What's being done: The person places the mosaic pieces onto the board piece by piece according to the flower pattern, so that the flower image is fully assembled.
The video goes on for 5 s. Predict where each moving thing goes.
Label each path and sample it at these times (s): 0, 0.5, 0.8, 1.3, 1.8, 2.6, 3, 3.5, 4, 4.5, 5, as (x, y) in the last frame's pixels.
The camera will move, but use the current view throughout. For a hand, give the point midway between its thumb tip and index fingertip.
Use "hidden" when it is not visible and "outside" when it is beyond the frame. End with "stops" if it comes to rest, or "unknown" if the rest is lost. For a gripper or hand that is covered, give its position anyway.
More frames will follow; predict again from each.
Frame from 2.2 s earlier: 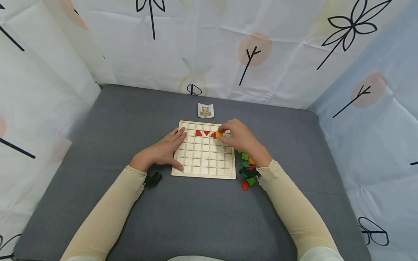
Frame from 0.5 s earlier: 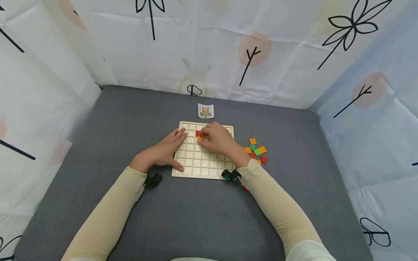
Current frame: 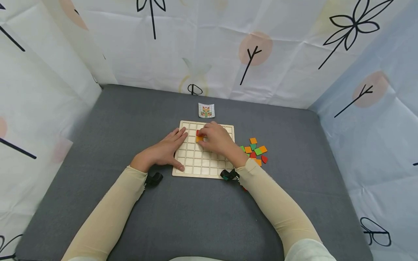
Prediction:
right hand: (197, 140) (198, 140) (199, 139) (210, 135) (226, 132) (242, 131) (247, 131) (250, 134) (251, 139) stops

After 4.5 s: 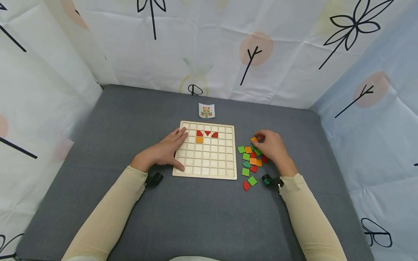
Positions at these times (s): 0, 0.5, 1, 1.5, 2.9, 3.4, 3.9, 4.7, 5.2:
orange square tile: (254, 140) (252, 137) (247, 136) (238, 136) (214, 136) (210, 137) (208, 140) stops
right hand: (254, 140) (252, 139) (246, 136) (236, 138) (212, 137) (207, 138) stops

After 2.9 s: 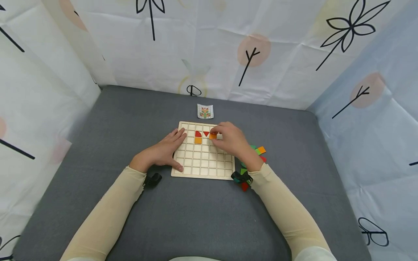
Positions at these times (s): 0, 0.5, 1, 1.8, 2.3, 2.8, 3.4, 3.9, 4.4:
orange square tile: (213, 136) (209, 138) (207, 140) stops
right hand: (211, 138) (206, 139) (204, 140) (204, 142) (206, 142) (208, 141) (221, 140) (234, 140) (243, 142)

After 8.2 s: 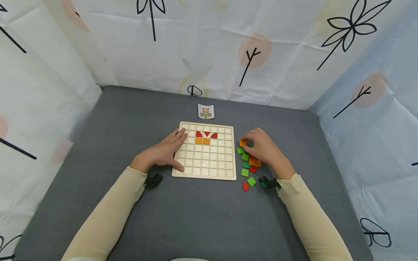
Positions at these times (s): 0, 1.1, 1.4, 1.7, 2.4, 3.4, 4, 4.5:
orange square tile: (243, 143) (231, 139) (227, 137) (223, 137) (216, 140) stops
right hand: (241, 145) (228, 140) (225, 139) (222, 138) (213, 142) (213, 142) (231, 141) (254, 140)

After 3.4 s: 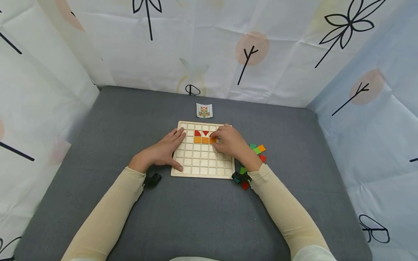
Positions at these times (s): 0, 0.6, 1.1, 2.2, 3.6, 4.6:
right hand: (211, 141) (229, 140) (253, 139) (262, 148) (263, 151) (260, 146)

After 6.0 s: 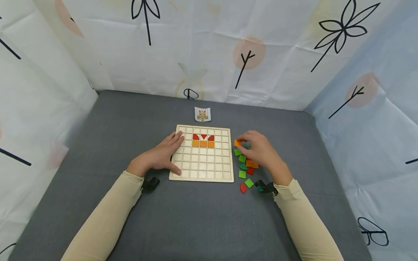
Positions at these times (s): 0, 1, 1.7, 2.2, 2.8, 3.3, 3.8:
orange square tile: (238, 143) (218, 143) (210, 145) (205, 147) stops
right hand: (236, 146) (217, 145) (209, 146) (203, 149) (201, 151) (202, 151) (205, 150)

